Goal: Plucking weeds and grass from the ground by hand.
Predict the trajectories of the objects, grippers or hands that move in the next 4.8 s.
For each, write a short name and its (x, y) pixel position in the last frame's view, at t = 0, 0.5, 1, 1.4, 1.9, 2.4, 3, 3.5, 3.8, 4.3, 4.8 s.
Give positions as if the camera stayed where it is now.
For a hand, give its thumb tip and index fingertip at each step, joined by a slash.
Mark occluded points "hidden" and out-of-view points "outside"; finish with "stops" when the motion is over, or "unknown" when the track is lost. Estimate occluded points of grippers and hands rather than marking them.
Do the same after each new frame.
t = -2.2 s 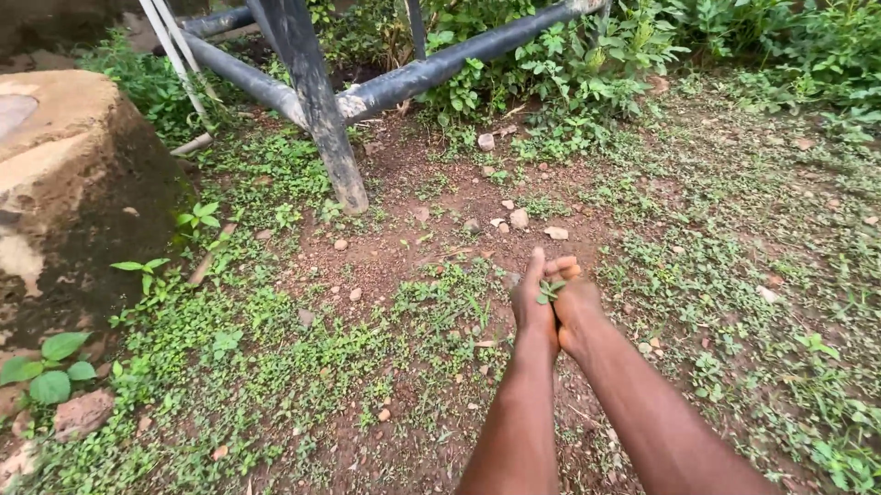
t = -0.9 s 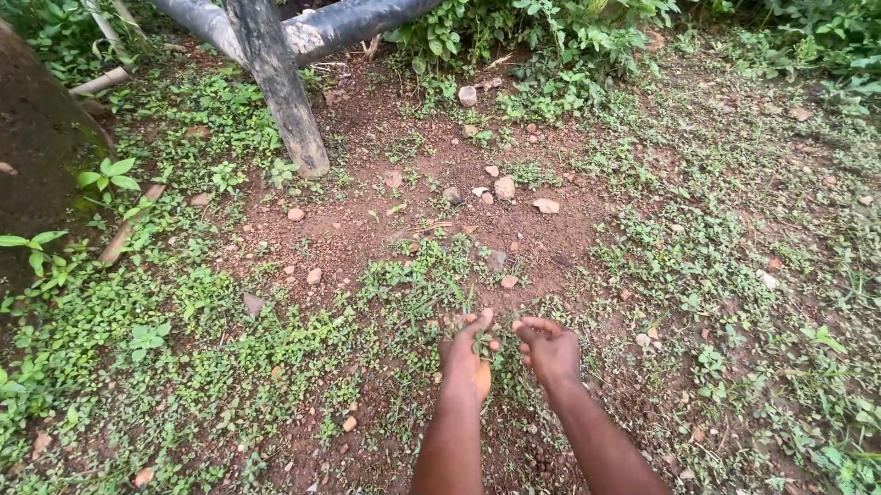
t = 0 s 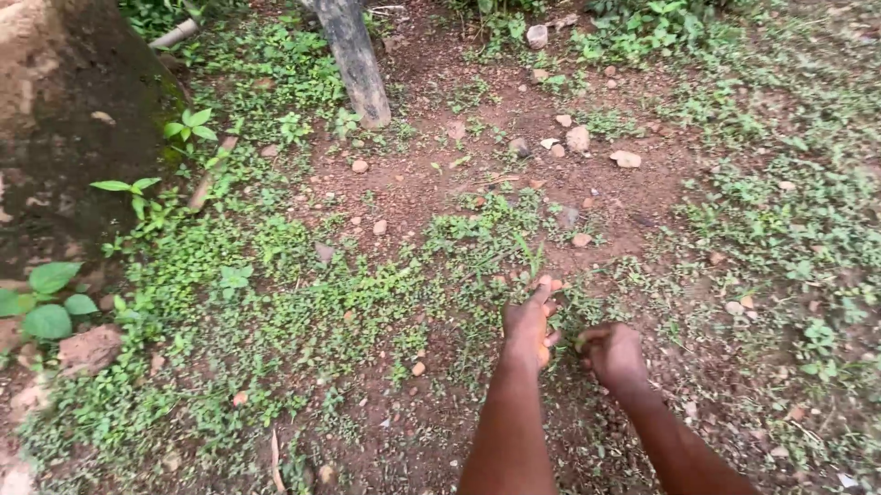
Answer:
bunch of green weeds: hidden hidden hidden hidden hidden hidden hidden hidden (578, 323) (574, 333) (615, 318)
left hand: (545, 279)/(554, 287) (529, 277)/(516, 293) (524, 286)/(511, 301) (526, 289)/(517, 300) (534, 289)/(519, 303) (538, 291)/(519, 307) (543, 290)/(531, 303) (570, 290)/(554, 304) (551, 282)/(586, 296) (559, 292)/(584, 301) (582, 279)/(603, 298)
right hand: (595, 347)/(578, 336) (561, 347)/(563, 329) (579, 335)/(563, 327) (591, 335)/(581, 321) (612, 332)/(599, 323) (611, 330)/(597, 337) (632, 313)/(623, 311) (610, 251)/(599, 247) (588, 299)/(578, 299) (585, 314)/(573, 319) (684, 183)/(649, 179)

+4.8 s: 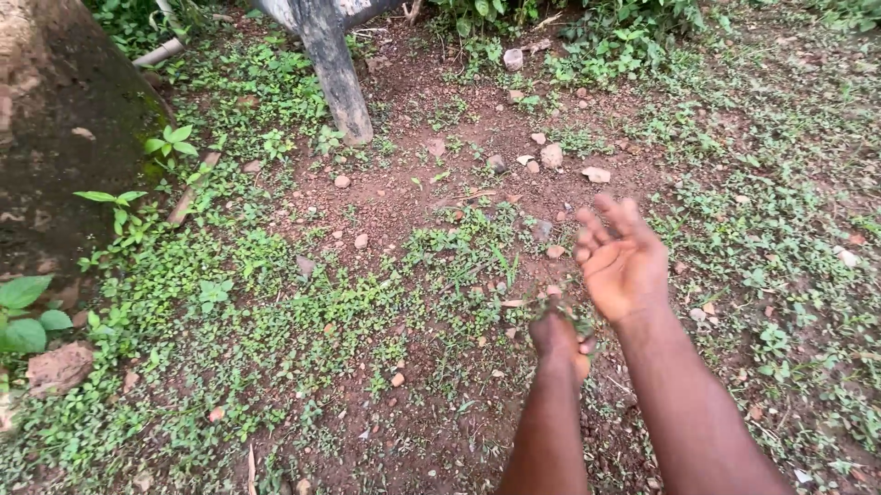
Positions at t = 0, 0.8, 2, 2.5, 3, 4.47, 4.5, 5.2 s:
bunch of green weeds: (580, 329) (567, 292) hidden hidden hidden hidden hidden hidden
left hand: (549, 291)/(569, 309) (529, 266)/(554, 271) (499, 275)/(517, 300) (510, 274)/(523, 300) (511, 278)/(524, 303) (496, 275)/(509, 297) stops
right hand: (631, 204)/(602, 199) (607, 224)/(597, 216) (591, 332)/(591, 316) (589, 303)/(580, 303) (587, 326)/(578, 326) (556, 323)/(551, 322) (556, 323)/(553, 323) (550, 340)/(535, 332)

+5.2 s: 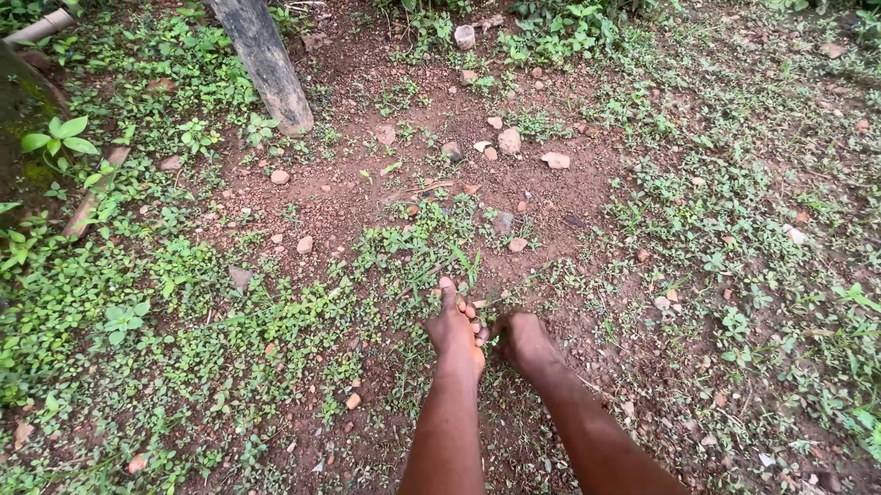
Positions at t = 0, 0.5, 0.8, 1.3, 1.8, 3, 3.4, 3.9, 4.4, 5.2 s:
bunch of green weeds: hidden hidden (484, 340) (503, 366) hidden hidden hidden hidden hidden hidden
left hand: (444, 280)/(462, 309) (454, 297)/(464, 313) (455, 308)/(492, 319) (478, 301)/(497, 304) (455, 314)/(474, 333) (453, 301)/(471, 322) (446, 305)/(459, 323) (423, 304)/(441, 323) (403, 302)/(422, 323) (378, 299)/(395, 312)
right hand: (512, 344)/(497, 336) (507, 308)/(500, 306) (484, 340)/(481, 344) (507, 344)/(495, 336) (550, 338)/(539, 324) (523, 347)/(524, 347) (525, 348)/(519, 321) (509, 315)/(507, 310) (499, 299)/(492, 296) (464, 310)/(460, 307)

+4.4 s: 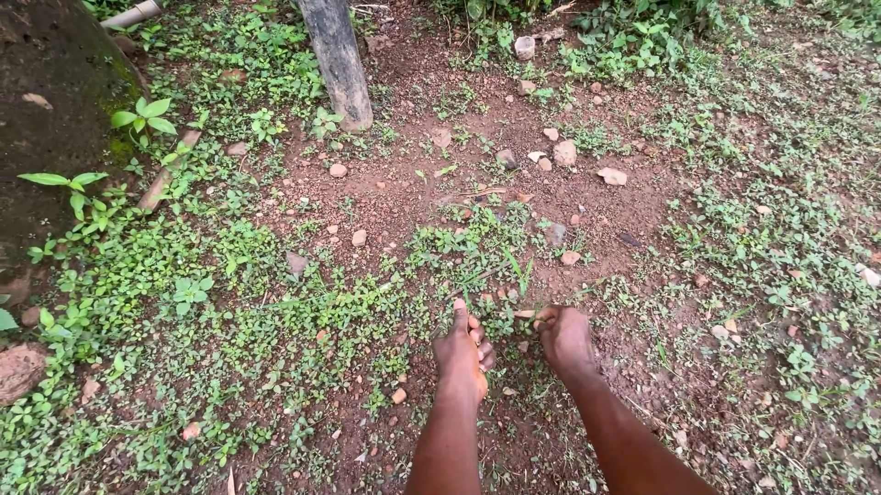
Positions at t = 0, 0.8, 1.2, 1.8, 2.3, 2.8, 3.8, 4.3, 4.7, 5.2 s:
small brown twig: (526, 313) hidden hidden hidden hidden (527, 365) hidden hidden hidden hidden
left hand: (459, 306)/(476, 329) (434, 301)/(450, 316) (430, 302)/(447, 321) (424, 300)/(443, 319) (422, 300)/(439, 318) (476, 302)/(492, 325) (533, 299)/(581, 331) (543, 307)/(578, 333) (538, 321)/(556, 326) (536, 289)/(565, 308)
right hand: (549, 313)/(541, 310) (514, 320)/(510, 317) (505, 330)/(505, 318) (505, 318)/(505, 306) (496, 323)/(489, 317) (553, 322)/(543, 309) (572, 348)/(556, 344) (578, 357)/(572, 352) (587, 338)/(574, 332) (609, 347)/(607, 340)

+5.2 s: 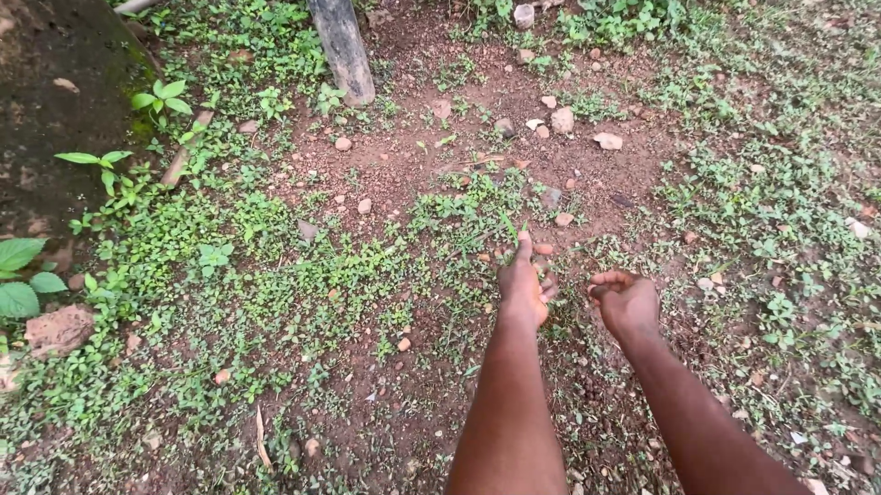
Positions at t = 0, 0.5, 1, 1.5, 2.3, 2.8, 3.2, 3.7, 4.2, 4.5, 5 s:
bunch of green weeds: (541, 278) (491, 283) (482, 276) (469, 281) (455, 274) (458, 261) (454, 251) (441, 248) (426, 253) stops
long-bladed grass tuft: (516, 231) (516, 231) (516, 231) (516, 231) (516, 231) (518, 221) (525, 212) (474, 218) (481, 211) (469, 213) (474, 198)
left hand: (521, 235)/(548, 252) (456, 242)/(475, 259) (447, 240)/(467, 257) (428, 238)/(442, 252) (416, 231)/(441, 243) (424, 219)/(463, 238) (419, 211)/(462, 227) (403, 220)/(445, 231) (386, 222)/(430, 235) (384, 222)/(407, 231) (389, 219)/(414, 236)
right hand: (593, 291)/(591, 285) (546, 313)/(541, 298) (553, 299)/(533, 286) (536, 277)/(526, 270) (543, 260)/(532, 253) (533, 229)/(526, 220) (542, 224)/(536, 217) (487, 238)/(486, 242) (472, 229)/(491, 208) (484, 221)/(477, 233) (489, 224)/(484, 225)

